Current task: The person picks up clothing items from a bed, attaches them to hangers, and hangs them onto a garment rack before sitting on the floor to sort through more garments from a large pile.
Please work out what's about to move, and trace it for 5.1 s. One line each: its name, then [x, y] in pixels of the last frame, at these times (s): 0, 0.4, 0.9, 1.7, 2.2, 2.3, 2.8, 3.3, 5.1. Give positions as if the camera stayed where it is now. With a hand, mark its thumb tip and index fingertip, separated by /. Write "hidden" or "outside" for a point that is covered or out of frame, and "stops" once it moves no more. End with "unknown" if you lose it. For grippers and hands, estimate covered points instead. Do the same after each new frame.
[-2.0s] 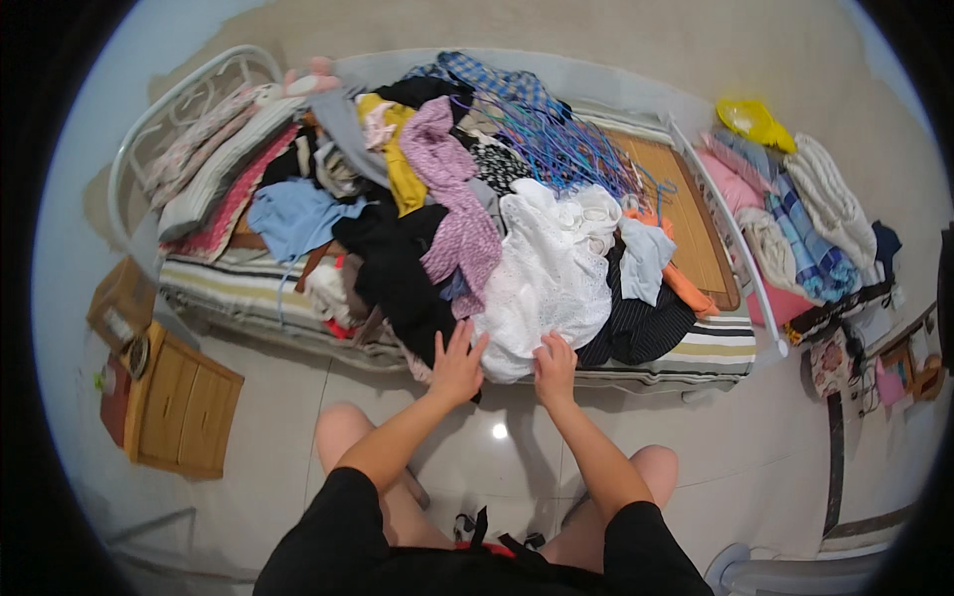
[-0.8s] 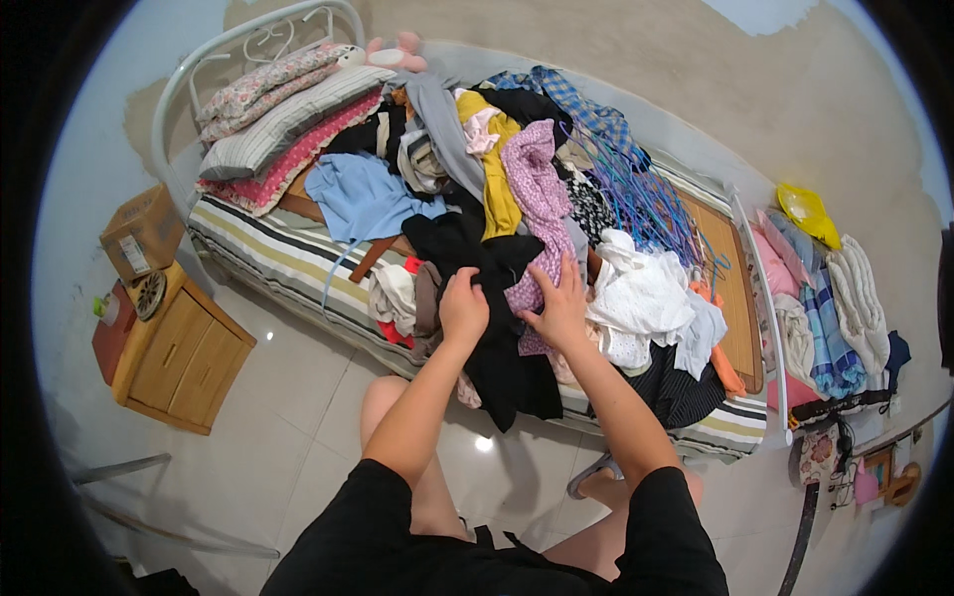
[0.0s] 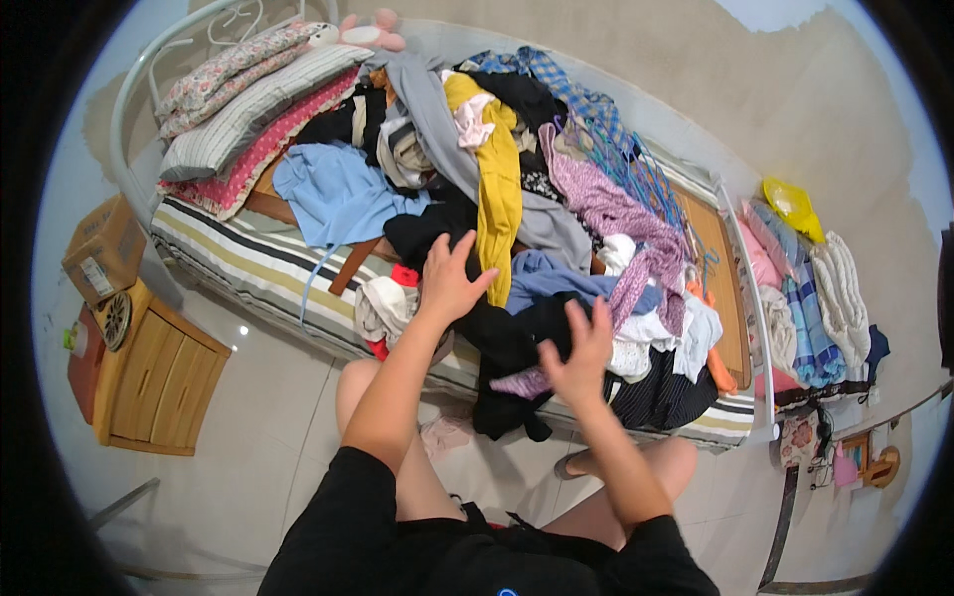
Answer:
black trousers: [507, 328] [515, 316] [491, 261] stops
pale pink small garment: [446, 437] [446, 437] [446, 437] [465, 429] [507, 443] [535, 434] [651, 343] [563, 240] [563, 240]
red garment: [402, 277] [402, 277] [402, 277] [402, 277] [402, 277] [402, 277] [402, 277] [402, 277] [676, 287]
left hand: [487, 272]/[466, 231] [471, 266]/[466, 244] [459, 259]/[450, 239] [462, 416]/[451, 402] [518, 452]/[514, 440] [537, 442]/[533, 436] [503, 356]/[499, 331] [437, 330]/[389, 276] [550, 348]/[573, 310]
right hand: [559, 342]/[584, 302] [578, 303]/[588, 302] [529, 304]/[526, 296] [426, 446]/[424, 441] [567, 414]/[557, 409] [560, 428]/[570, 401] [668, 351]/[683, 327] [540, 367]/[559, 339] [646, 324]/[683, 303]

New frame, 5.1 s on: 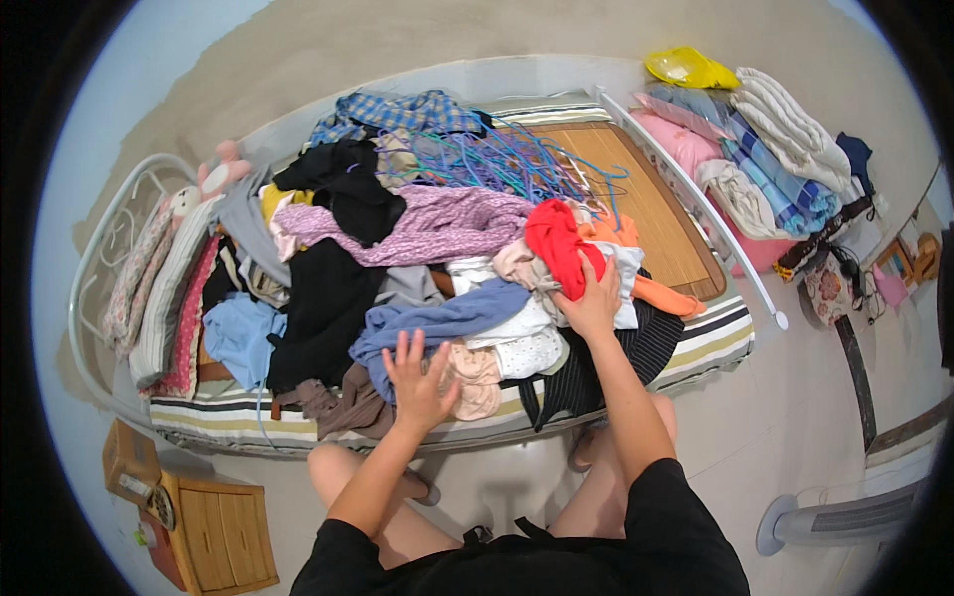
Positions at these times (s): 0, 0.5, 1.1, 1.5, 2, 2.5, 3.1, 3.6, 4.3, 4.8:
orange top with striped collar: [656, 292] [656, 292] [656, 292] [656, 292] [575, 271] [440, 285] [369, 292] [354, 354] [341, 370] [361, 428]
black pinstriped garment: [619, 358] [619, 358] [619, 358] [593, 352] [565, 380] [641, 279] [648, 284] stops
white clip hanger: hidden hidden hidden hidden hidden [535, 294] [513, 300] [533, 261] [563, 270] [563, 270]
red garment: [562, 243] [543, 253] [444, 270] [470, 298] stops
periwinkle blue garment: [432, 320] [398, 324] [310, 309] [303, 375] stops
left hand: [451, 381]/[440, 342] [443, 315]/[447, 303] [345, 319]/[336, 299] [459, 372]/[452, 337] [535, 303]/[525, 290] [304, 289]/[310, 297] [225, 314]/[229, 294] [410, 369]/[398, 325] [338, 388]/[331, 372] [355, 410]/[338, 362]
right hand: [556, 297]/[583, 253] [534, 301]/[549, 287] [420, 305]/[431, 291] [606, 309]/[647, 290] [565, 357]/[567, 332] [672, 283]/[687, 271] [515, 309]/[522, 291] [551, 299]/[555, 282] [466, 356]/[462, 340] [386, 376]/[379, 361]

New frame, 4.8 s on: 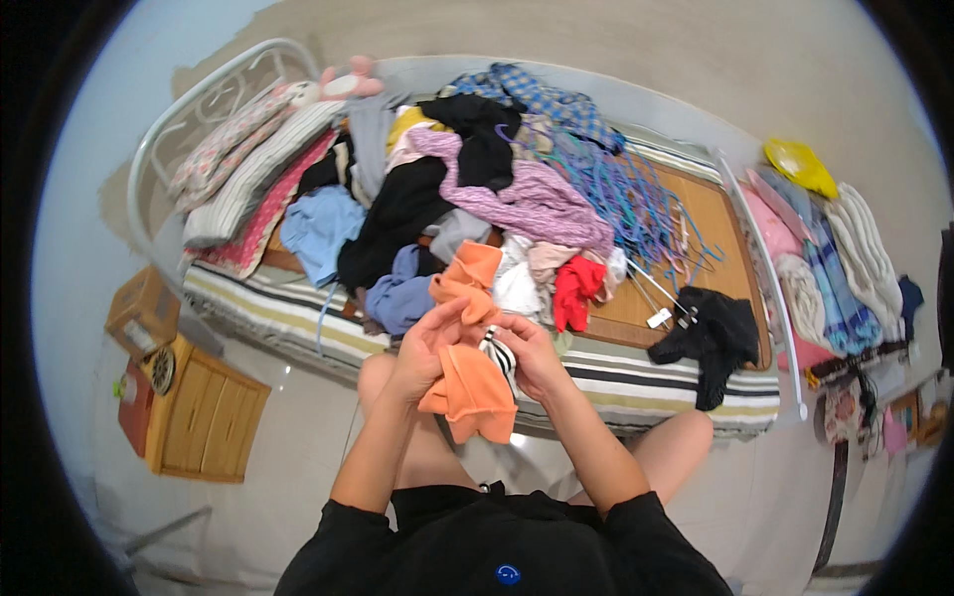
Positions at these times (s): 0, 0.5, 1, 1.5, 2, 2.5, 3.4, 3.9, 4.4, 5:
orange top with striped collar: [470, 365] [514, 326] [507, 324] [509, 327] [518, 340] [513, 283] [512, 315] [509, 314] [542, 314] [584, 352]
light blue hanger: hidden hidden [615, 219] [624, 335] [645, 350] [665, 327] [641, 350] [619, 364] [673, 263] [650, 265]
left hand: [466, 347]/[461, 298] [525, 318]/[528, 285] [523, 330]/[522, 320] [526, 328]/[524, 312] [486, 292]/[474, 272] [412, 238]/[404, 233] [543, 382]/[540, 357] [555, 370]/[552, 362] [633, 277]/[637, 296] [578, 328]/[583, 327]
right hand: [498, 327]/[493, 312] [623, 274]/[621, 269] [634, 237]/[628, 236] [622, 405]/[620, 395] [640, 421]/[645, 418] [631, 420]/[640, 419] [635, 444]/[640, 441] [610, 426]/[605, 410] [622, 367]/[630, 356] [641, 341]/[655, 346]

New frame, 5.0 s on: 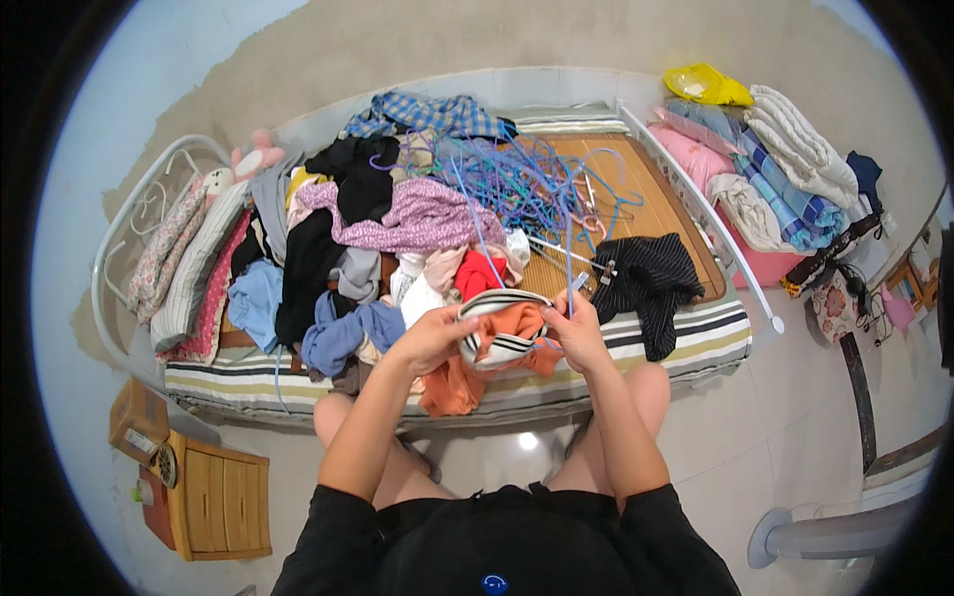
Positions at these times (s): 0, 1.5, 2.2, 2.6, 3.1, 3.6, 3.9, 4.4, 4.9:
orange top with striped collar: [492, 343] [439, 363] [450, 397] [439, 385] [463, 399] [471, 396] [478, 394] [483, 390] [508, 386]
light blue hanger: [529, 238] [524, 362] [504, 370] [441, 317] [436, 333] [432, 336] [458, 325] [518, 318] [528, 326]
left hand: [476, 321]/[485, 319] [490, 309]/[486, 301] [447, 322]/[450, 335] [387, 305]/[400, 301] [388, 329]/[400, 318] [433, 343]/[441, 329] [426, 360]/[422, 334] [351, 346]/[354, 361] [424, 381]/[425, 386]
right hand: [546, 315]/[562, 315] [585, 419]/[576, 429] [535, 385]/[496, 416] [523, 391]/[524, 381] [598, 343]/[598, 329] [508, 401]/[488, 373] [584, 358]/[570, 339] [633, 352]/[619, 341] [594, 345]/[587, 335]

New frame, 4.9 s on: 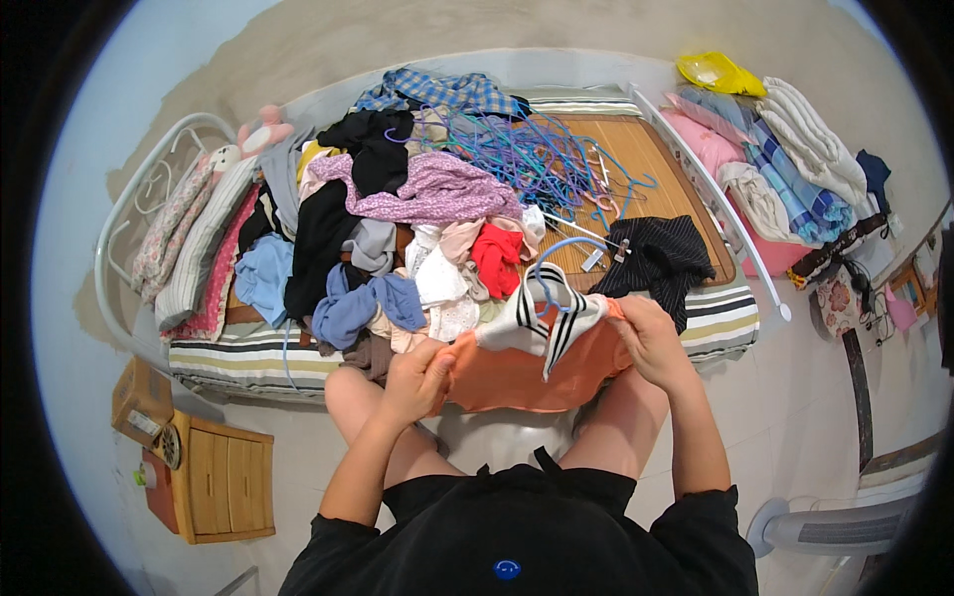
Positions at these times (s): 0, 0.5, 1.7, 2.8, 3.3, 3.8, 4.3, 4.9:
orange top with striped collar: [534, 355] [551, 353] [746, 265] [725, 265] stops
black pinstriped garment: [659, 259] [659, 259] [659, 259] [591, 255] [567, 304] [568, 323] [559, 342] [627, 273]
light blue hanger: [549, 298] [503, 287] [708, 204] [688, 221] stops
left hand: [444, 351]/[445, 355] [429, 360]/[429, 350] [699, 274]/[699, 264] [537, 265]/[535, 255] [477, 309]/[489, 306] [470, 319]/[478, 323] [525, 367]/[532, 365] [456, 296]/[446, 267]
right hand: [616, 319]/[609, 308] [632, 318]/[632, 321] [687, 290]/[693, 287] [631, 317]/[635, 286] [637, 284]/[640, 268] [669, 301]/[660, 300] [640, 320]/[622, 323] [605, 313]/[616, 298]

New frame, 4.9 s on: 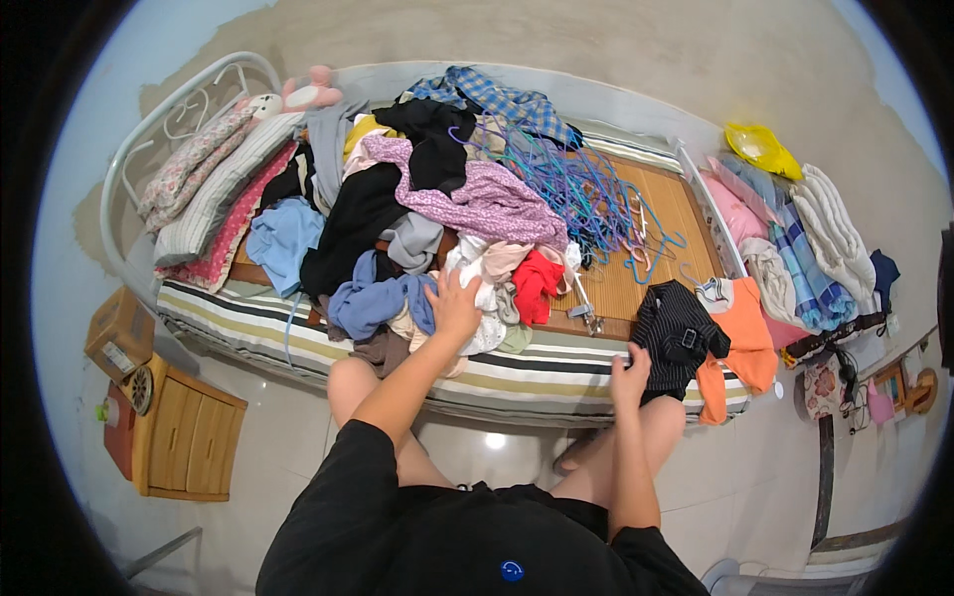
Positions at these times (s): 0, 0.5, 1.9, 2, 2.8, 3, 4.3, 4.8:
pink floral garment: [495, 204] [499, 207] [526, 165] stops
black trousers: [353, 226] [353, 226] [461, 203] [489, 199] [406, 237] [467, 224] [427, 287] [427, 287]
grey trousers: [329, 150] [329, 150] [329, 150] [329, 150] [329, 150] [329, 150] [411, 135] [472, 261]
left hand: [482, 311]/[478, 280] [485, 375]/[494, 362] [405, 292]/[376, 281] [409, 291]/[379, 280] [398, 294]/[371, 283] [400, 293]/[374, 282] [419, 295]/[416, 283] [407, 293]/[374, 278]
right hand: [619, 357]/[632, 345] [517, 275]/[525, 253] [600, 141]/[596, 141] [616, 148]/[613, 150] [427, 231]/[422, 222] [558, 169]/[561, 153] [472, 77]/[467, 77] [615, 330]/[609, 316]

